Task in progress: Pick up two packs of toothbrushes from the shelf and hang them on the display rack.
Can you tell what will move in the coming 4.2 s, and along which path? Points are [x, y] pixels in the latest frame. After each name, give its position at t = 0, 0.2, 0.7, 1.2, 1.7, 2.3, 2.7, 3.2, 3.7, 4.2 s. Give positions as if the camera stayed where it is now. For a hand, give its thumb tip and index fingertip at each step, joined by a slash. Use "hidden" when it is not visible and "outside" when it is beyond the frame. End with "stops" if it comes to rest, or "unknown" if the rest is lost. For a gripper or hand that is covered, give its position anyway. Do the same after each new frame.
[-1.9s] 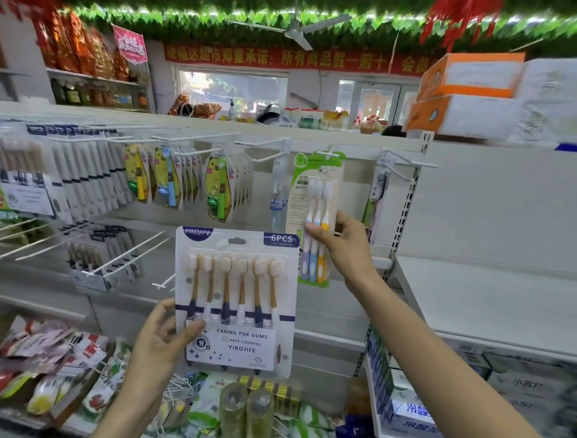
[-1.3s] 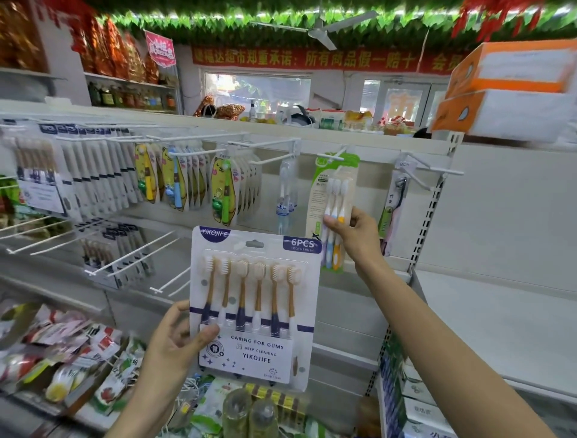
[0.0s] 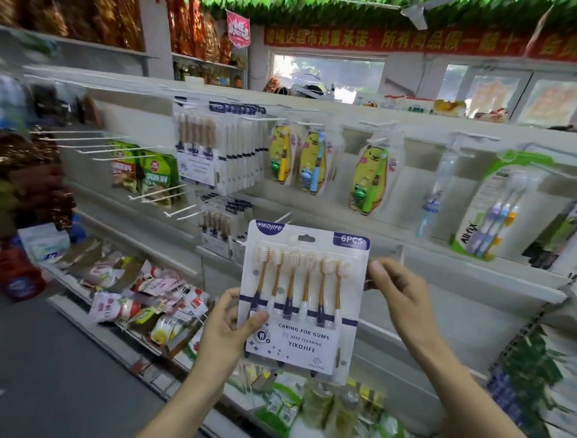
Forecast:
white Yikojife six-toothbrush pack: [302, 300] [228, 308] [139, 304] [158, 268] [172, 248] [186, 236] [203, 230] [209, 229] stops
left hand: [272, 311]/[257, 296] [200, 318]/[189, 303] [112, 331]/[104, 313] [139, 295]/[132, 273] [156, 270]/[152, 252] [171, 252]/[171, 238] [188, 242]/[188, 229] [194, 243]/[196, 230] [193, 266]/[202, 255] [237, 312]/[257, 295]
right hand: [370, 266]/[354, 268] [269, 287]/[272, 271] [167, 284]/[171, 267] [177, 259]/[180, 246] [185, 243]/[189, 230] [198, 235]/[204, 226] [218, 232]/[222, 228] [226, 234]/[225, 229] [220, 274]/[229, 260] [258, 337]/[275, 315]

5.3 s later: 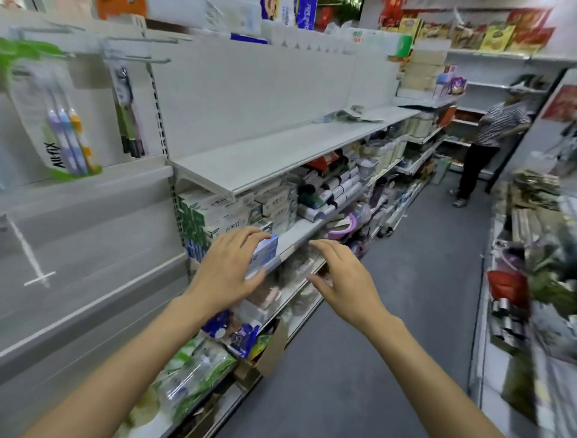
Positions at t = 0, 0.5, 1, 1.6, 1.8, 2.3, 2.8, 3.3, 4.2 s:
green children's toothbrush in bear pack: hidden hidden hidden [350, 114] [350, 114] [350, 114] [349, 115] [353, 108] [350, 89]
white Yikojife six-toothbrush pack: [361, 118] [361, 118] [361, 118] [361, 118] [361, 118] [361, 118] [362, 123] [358, 121] [355, 93]
left hand: [263, 268]/[266, 238] [318, 201]/[319, 183] [351, 177]/[352, 161] [374, 145]/[374, 133] [372, 134]/[371, 123] [363, 113]/[364, 102] [354, 116]/[354, 110] [357, 106]/[356, 103] [358, 94]/[356, 96]
right hand: [309, 275]/[313, 241] [348, 209]/[353, 187] [377, 179]/[378, 163] [392, 154]/[390, 142] [388, 144]/[388, 134] [382, 121]/[382, 113] [373, 120]/[370, 112] [380, 122]/[375, 117] [384, 93]/[382, 95]

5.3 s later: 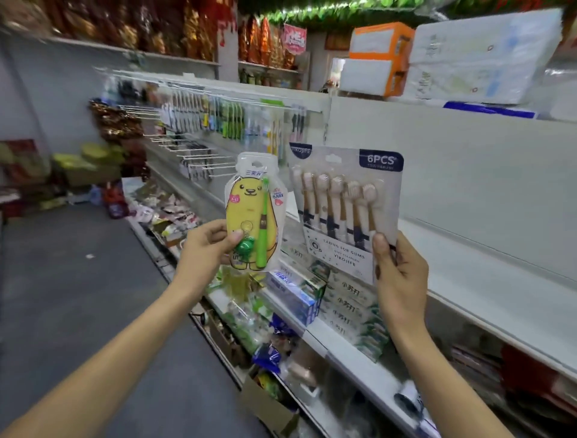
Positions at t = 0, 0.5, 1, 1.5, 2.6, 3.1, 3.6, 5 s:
green children's toothbrush in bear pack: [255, 213] [135, 216] [117, 190] [110, 185] [91, 168] [113, 159] [128, 160] [138, 155]
white Yikojife six-toothbrush pack: [344, 212] [209, 199] [178, 181] [160, 173] [122, 161] [144, 158] [156, 157] [175, 157]
left hand: [240, 232]/[245, 226] [123, 236]/[129, 232] [113, 206]/[112, 199] [104, 198]/[105, 193] [84, 173]/[87, 170] [107, 163]/[109, 160] [121, 162]/[125, 160] [133, 158]/[137, 155]
right hand: [378, 233]/[365, 232] [233, 207]/[224, 214] [199, 183]/[191, 183] [177, 172]/[171, 176] [133, 161]/[130, 163] [153, 159]/[151, 156] [162, 159]/[163, 158] [176, 164]/[182, 161]

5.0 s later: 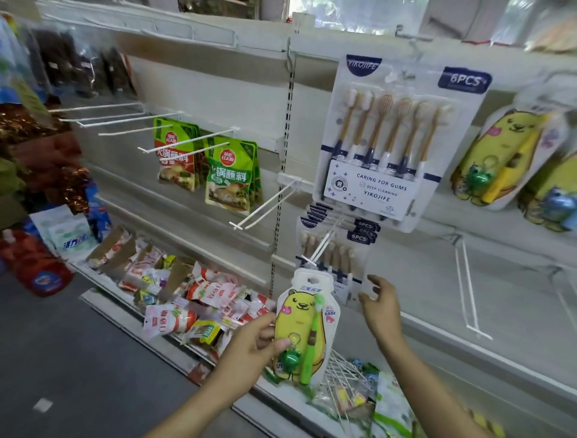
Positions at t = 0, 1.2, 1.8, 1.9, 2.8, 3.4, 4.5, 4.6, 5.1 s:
green children's toothbrush in bear pack: [305, 328] outside outside outside outside outside hidden hidden hidden
left hand: [286, 341]/[291, 322] outside outside outside outside outside unknown
right hand: [363, 294]/[368, 277] outside outside outside outside outside unknown

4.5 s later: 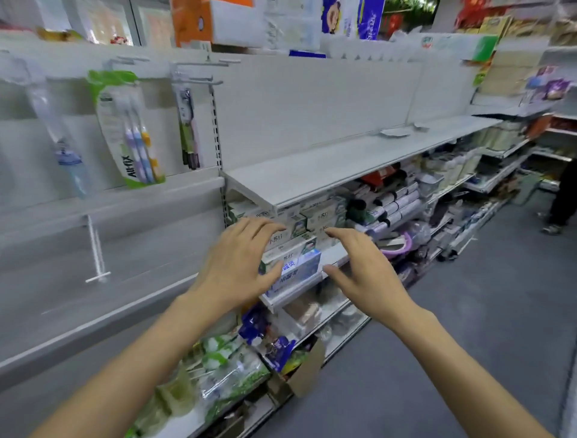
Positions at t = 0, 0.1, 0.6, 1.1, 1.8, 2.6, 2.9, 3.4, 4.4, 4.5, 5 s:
blue children's toothbrush in bear pack: [394, 134] [394, 134] [394, 134] [394, 134] [394, 134] [400, 132] [398, 131] [405, 123] [438, 117] [437, 120] [434, 159]
green Allfix three-toothbrush pack: [420, 126] [420, 126] [420, 126] [420, 126] [420, 126] [420, 126] [422, 126] [419, 128] [425, 116] [423, 116] [407, 141]
left hand: [281, 261]/[281, 228] [308, 256]/[307, 225] [373, 221]/[369, 201] [391, 175]/[391, 161] [412, 147]/[411, 138] [396, 136]/[397, 125] [398, 133]/[397, 128] [406, 127]/[408, 119] [444, 107]/[437, 104] [445, 110]/[437, 107] [440, 148]/[431, 147]
right hand: [325, 264]/[327, 228] [352, 259]/[354, 225] [404, 226]/[405, 203] [418, 184]/[420, 167] [439, 163]/[437, 152] [437, 133]/[435, 124] [433, 128]/[430, 119] [432, 127]/[425, 125] [454, 93]/[458, 91] [452, 92]/[457, 90] [430, 112]/[436, 109]

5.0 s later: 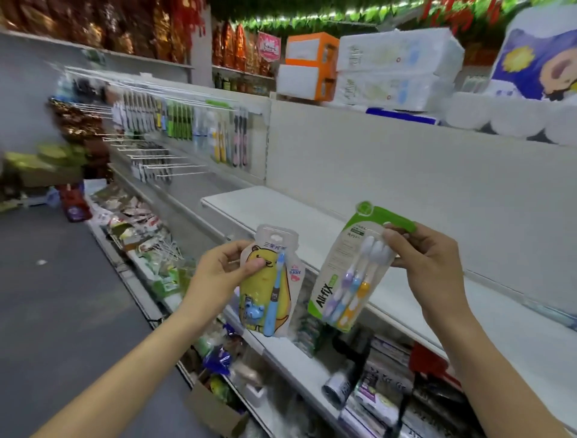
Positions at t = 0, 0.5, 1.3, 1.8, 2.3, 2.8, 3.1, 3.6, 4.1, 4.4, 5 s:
blue children's toothbrush in bear pack: [270, 282] [84, 259] [64, 218] [98, 180] [126, 164] [124, 158] [124, 159] [128, 157] [140, 155] [141, 158] [130, 159]
green Allfix three-toothbrush pack: [358, 268] [181, 237] [77, 184] [125, 167] [167, 158] [171, 138] [178, 135] [198, 137] [216, 138] [218, 139] [226, 140]
left hand: [263, 261]/[264, 251] [76, 243]/[82, 235] [60, 205]/[63, 201] [91, 168]/[94, 167] [121, 153]/[125, 152] [120, 145]/[127, 146] [120, 148]/[127, 149] [126, 146]/[131, 145] [137, 145]/[143, 144] [138, 147]/[143, 146] [130, 150]/[133, 148]
right hand: [387, 233]/[382, 227] [185, 203]/[173, 200] [70, 161]/[72, 164] [121, 151]/[121, 143] [154, 137]/[156, 132] [146, 114]/[151, 111] [151, 109]/[155, 107] [177, 113]/[179, 110] [199, 115]/[202, 114] [199, 114]/[203, 118] [207, 125]/[209, 134]

